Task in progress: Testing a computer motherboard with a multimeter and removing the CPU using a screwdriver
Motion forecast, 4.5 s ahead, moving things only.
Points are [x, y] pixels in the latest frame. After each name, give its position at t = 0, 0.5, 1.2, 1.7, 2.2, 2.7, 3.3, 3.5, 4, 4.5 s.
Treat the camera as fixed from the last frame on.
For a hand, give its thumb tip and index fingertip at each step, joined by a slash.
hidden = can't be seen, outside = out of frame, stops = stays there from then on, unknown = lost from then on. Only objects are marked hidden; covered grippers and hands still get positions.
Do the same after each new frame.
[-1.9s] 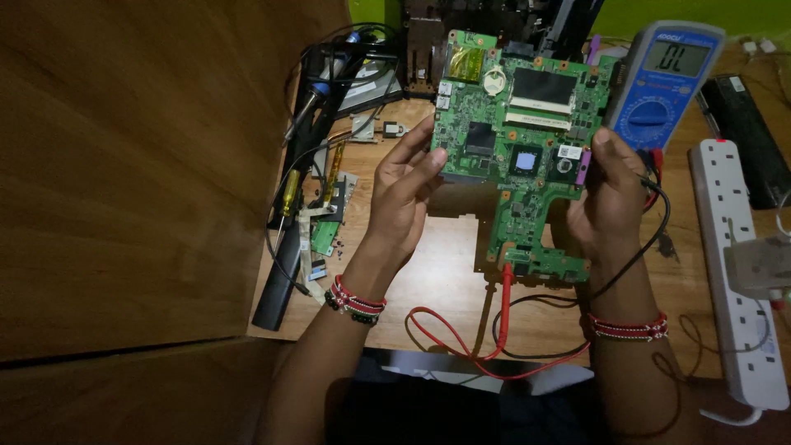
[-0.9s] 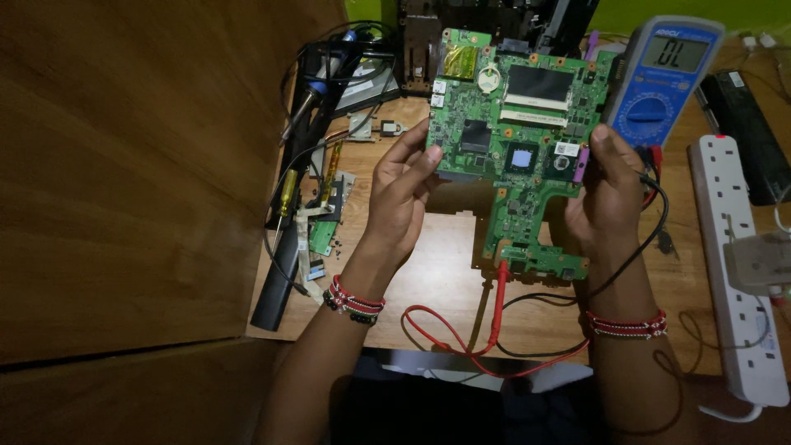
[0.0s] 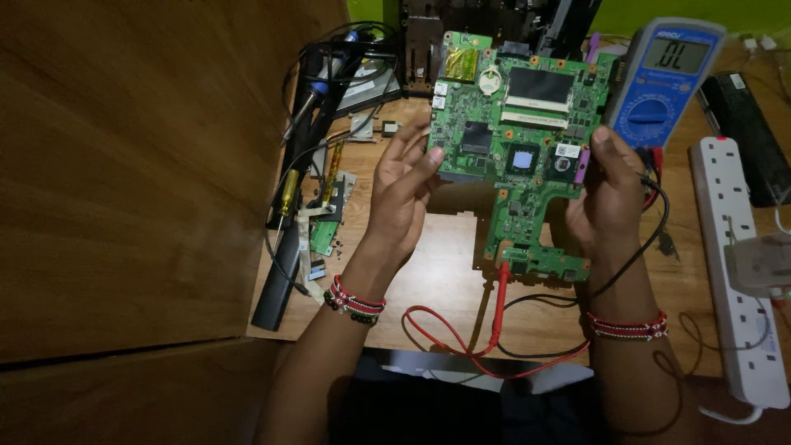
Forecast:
right hand: [596, 131]/[594, 151] [598, 130]/[600, 156] [596, 131]/[596, 153] [596, 130]/[587, 140] [591, 125]/[582, 134] [596, 132]/[588, 146] stops

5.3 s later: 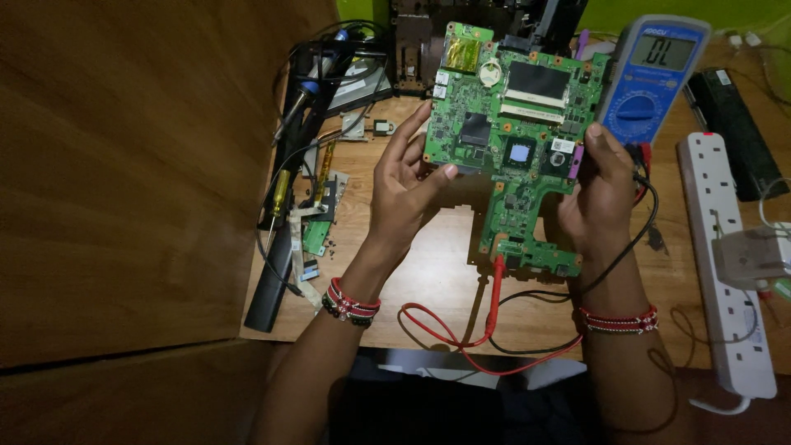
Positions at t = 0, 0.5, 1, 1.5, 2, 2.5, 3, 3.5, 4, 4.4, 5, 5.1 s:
red multimeter probe: [496, 292] [496, 293] [496, 292] [491, 290] [490, 289] [483, 287] stops

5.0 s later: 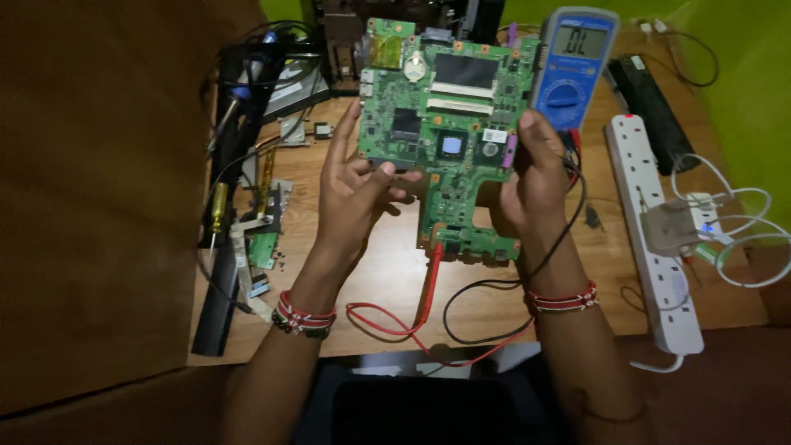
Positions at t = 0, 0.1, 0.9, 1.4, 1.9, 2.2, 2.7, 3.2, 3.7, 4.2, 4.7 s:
black multimeter probe: [570, 162] [569, 163] [570, 164] [569, 163] [565, 163] [562, 146] [529, 124] [411, 172] [407, 146] [402, 154] [405, 160]
left hand: [392, 164]/[353, 102] [393, 165]/[352, 103] [391, 166]/[353, 105] [392, 164]/[353, 99] [392, 163]/[388, 140] [378, 158]/[383, 148] [379, 162]/[385, 144] [383, 162]/[386, 142] [392, 158]/[392, 130] stops
right hand: [530, 121]/[522, 123] [530, 123]/[521, 124] [531, 118]/[525, 125] [533, 118]/[526, 128] [527, 119]/[521, 127] [523, 121]/[510, 120] [517, 112]/[533, 117] [415, 162]/[414, 153] [420, 161]/[408, 147] [413, 166]/[399, 148] [413, 168]/[400, 150]

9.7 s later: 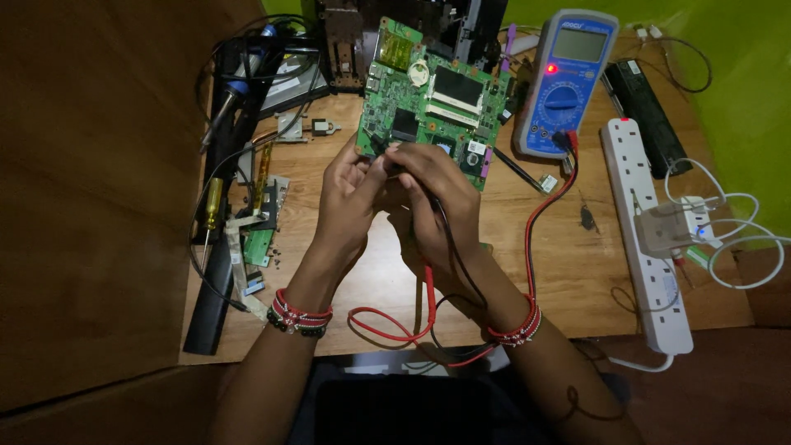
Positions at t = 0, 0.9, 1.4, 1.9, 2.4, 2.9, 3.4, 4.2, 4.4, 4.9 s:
green laptop motherboard: [434, 125] [435, 139] [440, 141] [440, 141] [442, 141] [441, 142] [443, 143] [439, 144] [424, 139] [424, 141]
black multimeter probe: [393, 161] [515, 112] [527, 111] [545, 110] [561, 98] [546, 107] [545, 109] [539, 119] [592, 98] [565, 122]
left hand: [381, 168]/[383, 143] [380, 171]/[367, 128] [382, 181]/[363, 133] [385, 171]/[346, 120] [387, 175]/[350, 121] [388, 175]/[348, 120] [390, 176]/[349, 122] [387, 178]/[347, 122] [377, 171]/[334, 125] [380, 174]/[333, 129]
right hand: [405, 172]/[387, 152] [517, 124]/[516, 109] [529, 111]/[530, 97] [552, 110]/[548, 107] [557, 98]/[562, 98] [537, 103]/[541, 105] [538, 97]/[538, 107] [531, 110]/[530, 114] [595, 104]/[591, 90] [569, 116]/[565, 101]

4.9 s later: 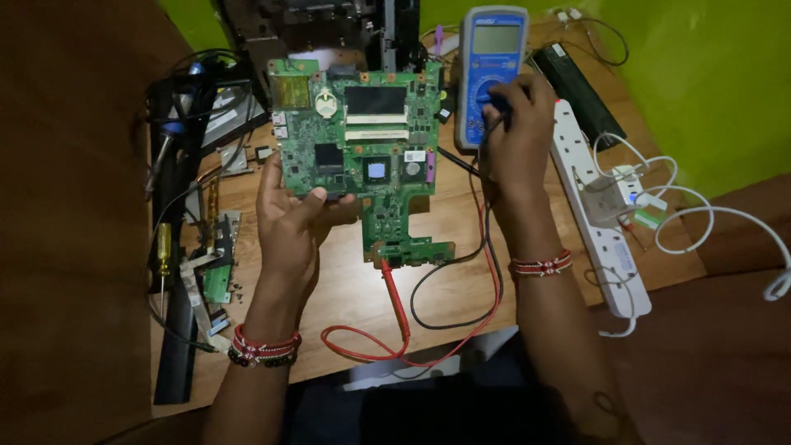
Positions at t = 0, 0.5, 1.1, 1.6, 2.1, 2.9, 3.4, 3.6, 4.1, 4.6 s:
black multimeter probe: [496, 111] [496, 124] [476, 141] [468, 126] [484, 127] hidden hidden hidden [514, 112] [439, 175]
red multimeter probe: [395, 299] [397, 300] [397, 298] [396, 300] [394, 298] [393, 302] [394, 300] [395, 299] [401, 303] [381, 311]
blue digital multimeter: [492, 80] [493, 85] [491, 86] [487, 83] [481, 83] stops
left hand: [324, 190]/[273, 153] [325, 192]/[295, 150] [326, 193]/[297, 149] [320, 192]/[293, 150] [318, 192]/[293, 148] [324, 192]/[279, 155] [326, 191]/[278, 155] [327, 190]/[280, 152] [327, 192]/[302, 150] [314, 197]/[285, 159]
right hand: [499, 105]/[492, 92] [483, 95]/[494, 108] [483, 97]/[497, 104] [477, 102]/[483, 108] [480, 102]/[476, 101] [486, 115]/[473, 97] [485, 116]/[468, 96] [498, 117]/[483, 89] [510, 110]/[493, 104] [407, 158]/[412, 125]

